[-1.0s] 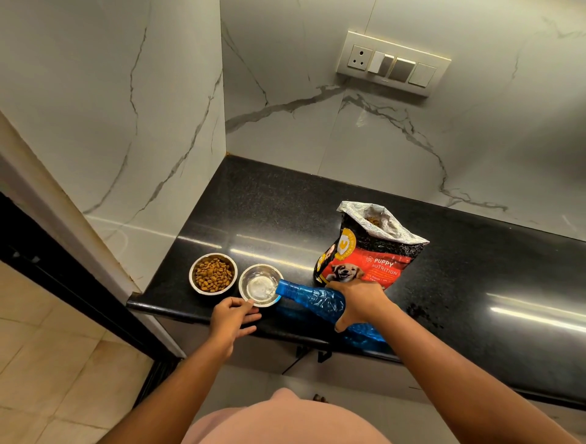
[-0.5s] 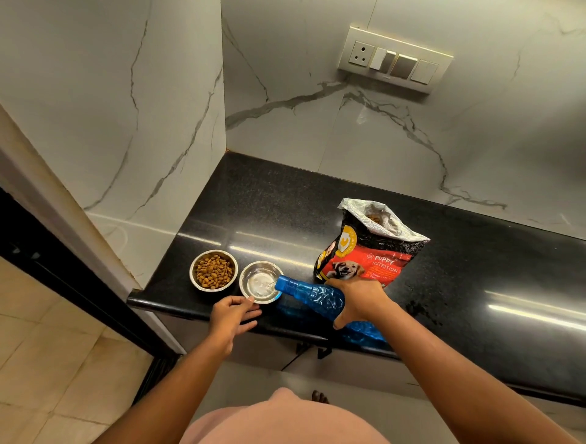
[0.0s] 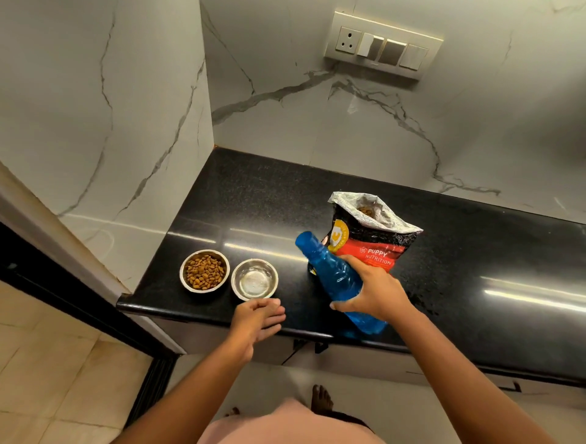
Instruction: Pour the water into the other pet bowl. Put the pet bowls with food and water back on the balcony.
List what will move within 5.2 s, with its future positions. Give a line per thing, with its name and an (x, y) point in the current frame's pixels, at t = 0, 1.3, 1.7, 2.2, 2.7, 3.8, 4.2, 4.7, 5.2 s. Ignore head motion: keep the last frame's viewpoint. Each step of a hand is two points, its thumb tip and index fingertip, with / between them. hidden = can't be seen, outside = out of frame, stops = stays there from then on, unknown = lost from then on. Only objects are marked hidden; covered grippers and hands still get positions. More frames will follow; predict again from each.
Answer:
blue plastic water bottle: (341, 283) (450, 275) (452, 278) (452, 278) (452, 278) hidden hidden hidden hidden
steel bowl of kibble: (204, 272) (204, 272) (204, 272) (204, 272) (207, 271) (113, 383) outside outside outside
steel water bowl: (255, 280) (255, 280) (255, 280) (255, 280) (256, 280) (175, 315) (47, 378) outside outside
left hand: (278, 304)/(279, 305) (410, 311)/(403, 289) (357, 313)/(357, 303) (224, 303)/(201, 299) (199, 286)/(192, 281) (109, 416)/(95, 414) outside outside outside
right hand: (330, 307)/(334, 256) (432, 311)/(444, 290) (400, 347)/(404, 341) (290, 299)/(294, 285) (275, 288)/(274, 274) (197, 311)/(187, 298) (67, 375)/(56, 358) outside outside

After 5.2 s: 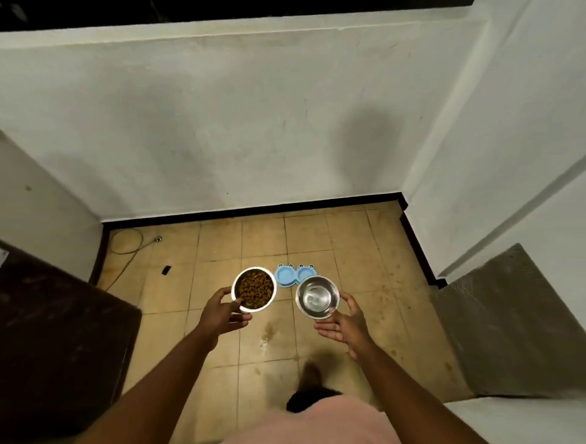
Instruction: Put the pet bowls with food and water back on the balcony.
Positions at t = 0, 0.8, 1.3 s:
steel bowl of kibble: (254, 289) (275, 235) (282, 254)
steel water bowl: (317, 297) (331, 236) (316, 258)
left hand: (240, 303)/(239, 294) (265, 240)/(264, 235) (276, 259)/(272, 254)
right hand: (327, 310)/(334, 296) (337, 240)/(342, 233) (322, 262)/(326, 254)

